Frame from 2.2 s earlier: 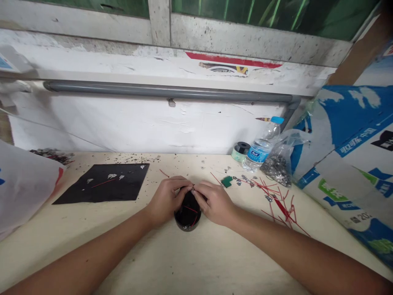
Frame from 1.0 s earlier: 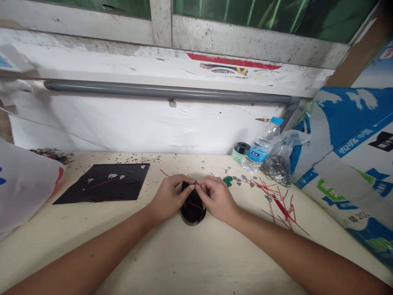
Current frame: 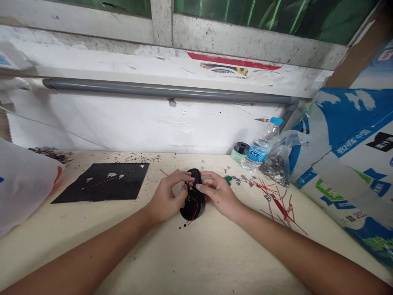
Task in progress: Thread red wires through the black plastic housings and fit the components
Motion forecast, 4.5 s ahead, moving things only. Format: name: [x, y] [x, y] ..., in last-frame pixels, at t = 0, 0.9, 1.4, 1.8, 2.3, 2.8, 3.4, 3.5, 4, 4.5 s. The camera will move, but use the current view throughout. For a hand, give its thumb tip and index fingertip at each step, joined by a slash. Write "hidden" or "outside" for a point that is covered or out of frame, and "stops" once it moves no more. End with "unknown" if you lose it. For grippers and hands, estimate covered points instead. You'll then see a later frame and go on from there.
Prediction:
left hand: [189, 184]/[196, 181] [193, 183]/[194, 183] [192, 186]/[197, 186] [192, 187]/[196, 184] [192, 186]/[197, 191] [194, 187]/[193, 190] stops

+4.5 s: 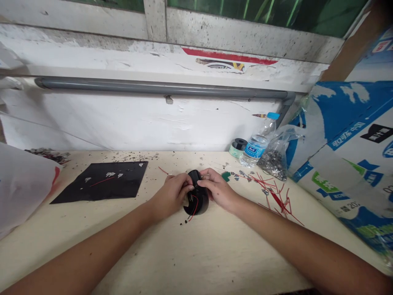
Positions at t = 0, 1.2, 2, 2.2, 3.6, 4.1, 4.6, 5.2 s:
left hand: [191, 185]/[190, 189] [191, 187]/[191, 191] [192, 186]/[191, 190] [192, 187]/[191, 191] [194, 186]/[194, 190] [194, 184]/[193, 189] [193, 186]/[194, 189] [194, 188]/[198, 193]

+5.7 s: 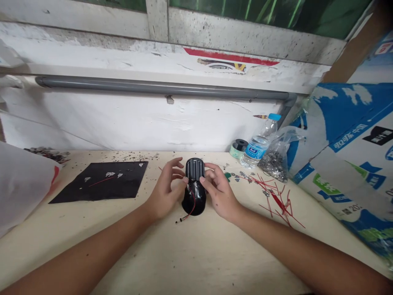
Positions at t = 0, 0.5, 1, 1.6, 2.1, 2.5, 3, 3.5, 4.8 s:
left hand: [186, 177]/[183, 159] [191, 179]/[192, 181] [193, 180]/[193, 185] [195, 189]/[194, 186] [195, 189]/[195, 189] [193, 184]/[194, 183] [191, 182]/[192, 170] [193, 184]/[196, 185] [193, 176]/[195, 179]
right hand: [202, 177]/[203, 167] [200, 177]/[201, 168] [196, 182]/[196, 170] [194, 185]/[200, 168] [194, 185]/[200, 168] [197, 178]/[196, 176] [199, 175]/[201, 179] [198, 177]/[201, 184] [203, 172]/[203, 180]

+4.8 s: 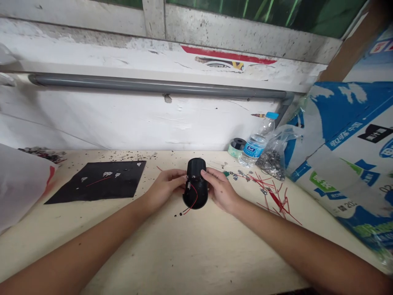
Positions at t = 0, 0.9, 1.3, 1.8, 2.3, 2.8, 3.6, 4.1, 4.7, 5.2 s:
left hand: [191, 175]/[193, 178] [191, 181]/[188, 187] [192, 182]/[190, 187] [192, 184]/[192, 188] [191, 183]/[191, 187] [193, 185]/[188, 188] [192, 181]/[189, 188] [191, 182]/[189, 187] stops
right hand: [201, 171]/[201, 179] [193, 179]/[193, 180] [192, 180]/[190, 178] [192, 180]/[191, 179] [192, 182]/[193, 179] [191, 183]/[191, 180] [195, 181]/[193, 180] [193, 184]/[193, 181] stops

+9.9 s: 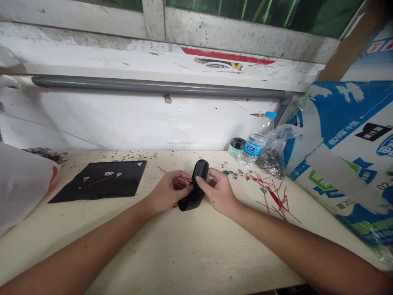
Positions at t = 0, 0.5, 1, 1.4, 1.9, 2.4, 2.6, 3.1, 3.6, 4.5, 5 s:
black plastic housing with red wires: [195, 186] [199, 178] [197, 182] [197, 182] [196, 184] [196, 183] [196, 184] [198, 181] [197, 179] [195, 184] [194, 187]
left hand: [195, 188]/[192, 183] [190, 178]/[189, 179] [188, 180]/[189, 175] [191, 179]/[189, 186] [190, 178]/[191, 188] [189, 183]/[195, 183] [188, 185]/[193, 186] [192, 187]/[199, 183] [189, 182]/[197, 176] [182, 171]/[182, 164] [193, 181]/[193, 183]
right hand: [195, 177]/[206, 184] [199, 171]/[205, 178] [196, 175]/[202, 181] [197, 174]/[206, 182] [196, 175]/[204, 183] [196, 174]/[205, 183] [196, 175]/[204, 182] [200, 172]/[205, 179] [201, 169]/[203, 174] [201, 172]/[199, 171] [194, 180]/[195, 173]

